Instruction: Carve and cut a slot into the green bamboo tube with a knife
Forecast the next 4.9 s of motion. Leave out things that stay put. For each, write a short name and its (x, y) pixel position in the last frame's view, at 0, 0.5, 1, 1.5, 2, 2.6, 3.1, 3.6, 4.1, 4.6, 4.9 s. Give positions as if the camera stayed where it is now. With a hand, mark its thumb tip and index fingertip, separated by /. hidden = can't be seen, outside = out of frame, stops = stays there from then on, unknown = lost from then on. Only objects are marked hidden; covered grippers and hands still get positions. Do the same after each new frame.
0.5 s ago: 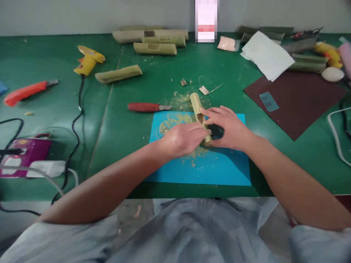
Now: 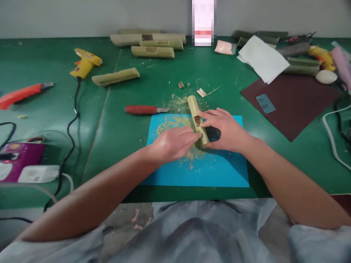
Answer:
small thin knife blade: (200, 135) (202, 134) (207, 130) (199, 129) (202, 126) (199, 128) (200, 128) (189, 101) (186, 109) (197, 125) (198, 124)
small rectangular bamboo chip: hidden hidden hidden hidden hidden hidden hidden hidden hidden (204, 122) (215, 123)
left hand: (198, 138)/(204, 136) (197, 137)/(203, 136) (198, 137)/(204, 136) (197, 135)/(202, 134) (196, 132)/(202, 132) (195, 133)/(201, 131) (196, 134)/(201, 132) (186, 103)/(189, 101) (186, 110)/(190, 108) (196, 129)/(202, 125) (196, 127)/(201, 123)
right hand: (206, 145)/(200, 131) (206, 145)/(199, 130) (205, 145)/(199, 130) (205, 145)/(199, 130) (205, 145)/(196, 123) (206, 143)/(202, 128) (203, 146)/(202, 127) (206, 148)/(204, 128) (206, 149)/(203, 128) (205, 147)/(206, 126) (203, 142)/(213, 136)

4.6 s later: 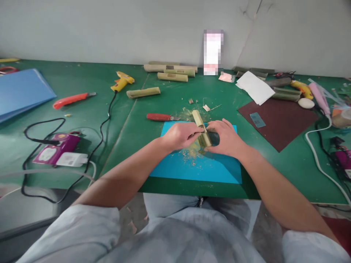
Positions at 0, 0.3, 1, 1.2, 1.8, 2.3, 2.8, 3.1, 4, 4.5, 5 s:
small rectangular bamboo chip: (205, 129) (213, 130) stops
right hand: (205, 150)/(207, 133) (203, 146)/(212, 142) (209, 143)/(213, 143) stops

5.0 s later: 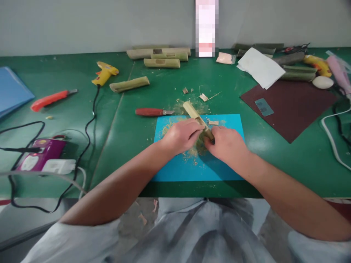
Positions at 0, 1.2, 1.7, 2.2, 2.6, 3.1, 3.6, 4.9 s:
small thin knife blade: (201, 129) (204, 128) (201, 131) (207, 127) (207, 128) (201, 133) (203, 132) (204, 136)

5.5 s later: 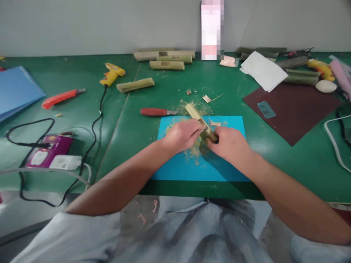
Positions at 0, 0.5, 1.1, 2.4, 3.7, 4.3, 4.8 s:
small thin knife blade: (201, 130) (202, 131) (203, 132) (202, 135) (210, 131) (207, 132) (206, 134)

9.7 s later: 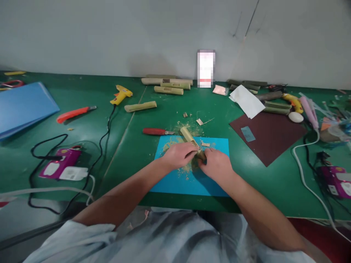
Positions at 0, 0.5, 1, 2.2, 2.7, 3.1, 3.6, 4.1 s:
small thin knife blade: (196, 150) (194, 152) (195, 155) (196, 157) (196, 152) (195, 151) (194, 149) (188, 148)

